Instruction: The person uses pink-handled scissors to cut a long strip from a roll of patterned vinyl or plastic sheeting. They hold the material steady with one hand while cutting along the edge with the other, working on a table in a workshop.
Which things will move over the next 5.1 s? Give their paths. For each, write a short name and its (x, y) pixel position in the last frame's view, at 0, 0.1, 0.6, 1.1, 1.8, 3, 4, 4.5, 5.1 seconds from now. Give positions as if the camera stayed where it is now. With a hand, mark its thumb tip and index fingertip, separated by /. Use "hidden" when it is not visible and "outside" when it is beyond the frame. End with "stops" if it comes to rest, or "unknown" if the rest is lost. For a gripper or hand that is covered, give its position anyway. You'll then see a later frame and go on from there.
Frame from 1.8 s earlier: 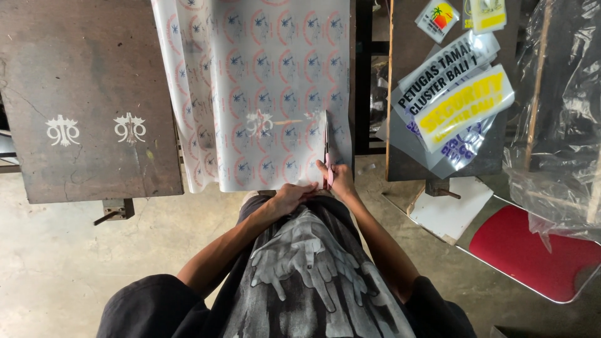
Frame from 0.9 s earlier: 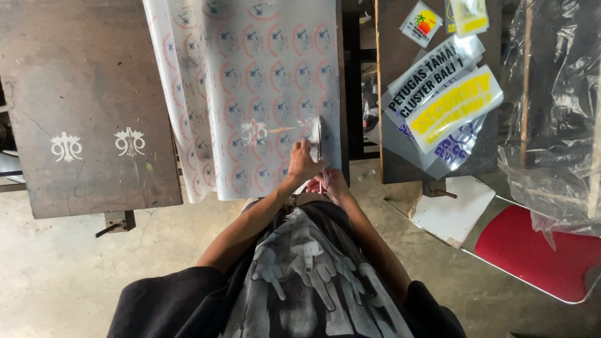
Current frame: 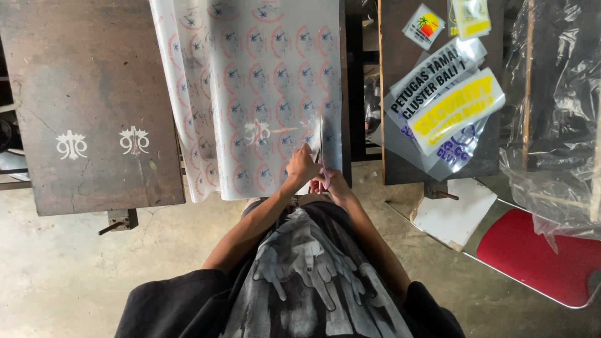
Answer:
pink-handled scissors: (321, 160) (321, 158) (322, 158) (322, 152) (321, 152) (321, 148) (320, 142) (320, 139) (320, 135)
left hand: (317, 167)/(311, 154) (313, 164)/(309, 151) (313, 150)/(312, 135) (312, 151)/(313, 146) (311, 152)/(313, 147) (309, 151)/(312, 146) (311, 147)/(311, 144) stops
right hand: (309, 177)/(313, 182) (311, 176)/(314, 184) (314, 173)/(322, 184) (313, 163)/(320, 181) (312, 164)/(322, 179) (310, 157)/(321, 173) (310, 155)/(320, 166) (307, 149)/(321, 163) (308, 143)/(318, 158)

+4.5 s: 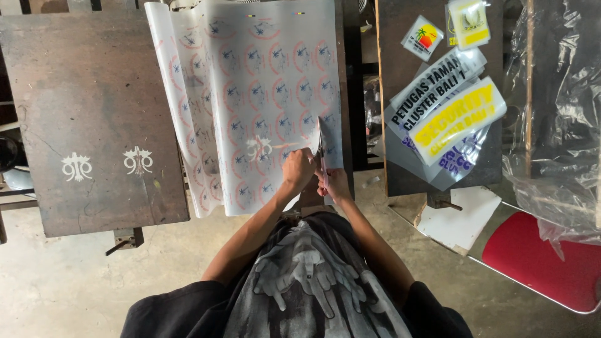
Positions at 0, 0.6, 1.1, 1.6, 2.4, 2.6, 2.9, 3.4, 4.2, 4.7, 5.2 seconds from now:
pink-handled scissors: (322, 157) (321, 152) (321, 148) (321, 145) (320, 138) (319, 137) (321, 134) (321, 131) (320, 128) stops
right hand: (309, 166)/(324, 180) (310, 160)/(320, 175) (309, 157)/(319, 171) (315, 157)/(316, 165) (311, 149)/(317, 164) (309, 149)/(316, 163) (309, 147)/(319, 160) (310, 145)/(320, 158) (310, 141)/(318, 153) (310, 139)/(317, 151) (309, 137)/(317, 148)

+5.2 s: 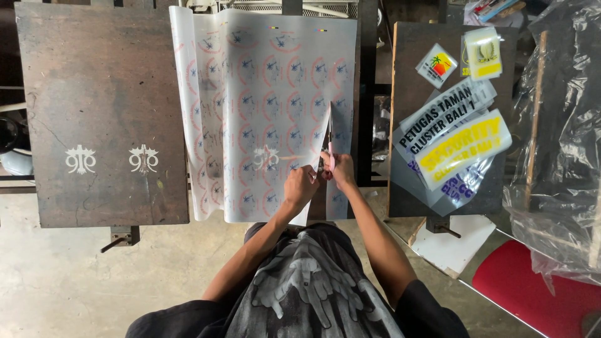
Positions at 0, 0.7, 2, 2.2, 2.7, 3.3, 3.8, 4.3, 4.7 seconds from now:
pink-handled scissors: (331, 141) (331, 137) (333, 125) (334, 122) (334, 120) (334, 118) (336, 116) stops
left hand: (314, 183)/(315, 177) (314, 183)/(315, 178) (315, 182)/(315, 177) (314, 183)/(314, 178) (316, 183)/(316, 178) (326, 158)/(317, 135) (324, 138)/(322, 122) (325, 132)/(323, 130) (330, 133)/(326, 130)
right hand: (318, 153)/(325, 166) (318, 148)/(324, 161) (318, 132)/(326, 147) (319, 130)/(328, 145) (320, 126)/(330, 142) (323, 131)/(325, 143) (333, 125)/(332, 139) (332, 117)/(334, 136) (330, 125)/(333, 135)

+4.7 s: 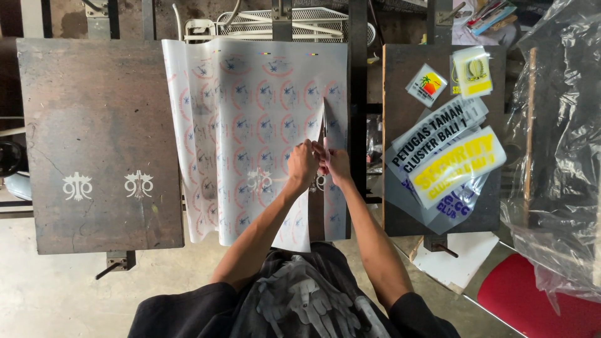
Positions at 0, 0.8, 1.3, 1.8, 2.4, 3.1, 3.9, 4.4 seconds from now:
pink-handled scissors: (326, 137) (324, 133) (324, 131) (324, 128) (324, 125) (324, 117) (324, 107) (324, 99)
right hand: (319, 150)/(322, 161) (313, 139)/(317, 158) (310, 135)/(319, 155) (309, 133)/(320, 152) (308, 129)/(320, 149) (310, 122)/(320, 140) (308, 112)/(319, 129) (309, 105)/(321, 122)

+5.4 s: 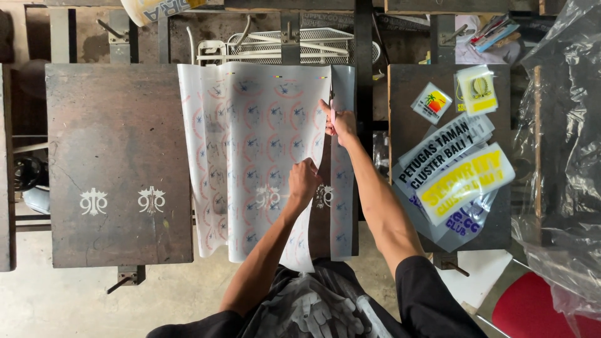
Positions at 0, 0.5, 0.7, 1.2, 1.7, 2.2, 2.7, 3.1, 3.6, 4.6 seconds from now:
pink-handled scissors: (332, 100) (331, 95) (331, 101) (346, 188) (360, 187) (353, 233) (331, 276) (334, 303) (333, 288) (328, 270)
patterned translucent plastic sheet: (263, 161) (263, 161) (263, 163) (264, 165) (265, 169) (268, 171) stops
left hand: (316, 178)/(316, 174) (313, 175)/(313, 173) (313, 173)/(311, 171) (339, 172)/(332, 168) (317, 270)/(322, 237) (309, 259)/(312, 251) (314, 258)/(311, 252) (316, 255)/(316, 254) (317, 255)/(316, 255) (323, 255)/(322, 261)
right hand: (316, 102)/(327, 119) (317, 96)/(327, 113) (316, 105)/(326, 124) (324, 203)/(334, 204) (337, 198)/(342, 198) (338, 254)/(352, 258) (320, 298)/(327, 312) (328, 315)/outside (324, 304)/(329, 324) (315, 290)/(322, 299)

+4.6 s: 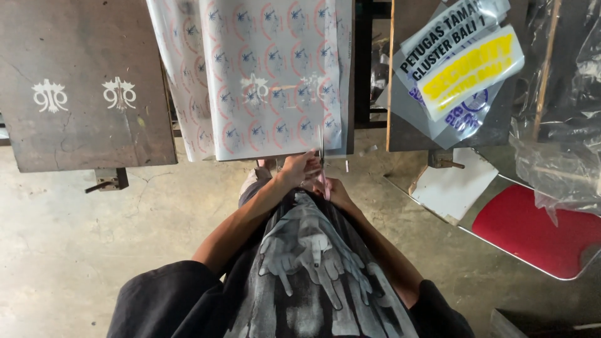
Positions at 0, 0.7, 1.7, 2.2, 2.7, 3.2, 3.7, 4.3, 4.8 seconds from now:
left hand: (316, 151)/(315, 159) (311, 144)/(307, 150) (315, 148)/(311, 154) stops

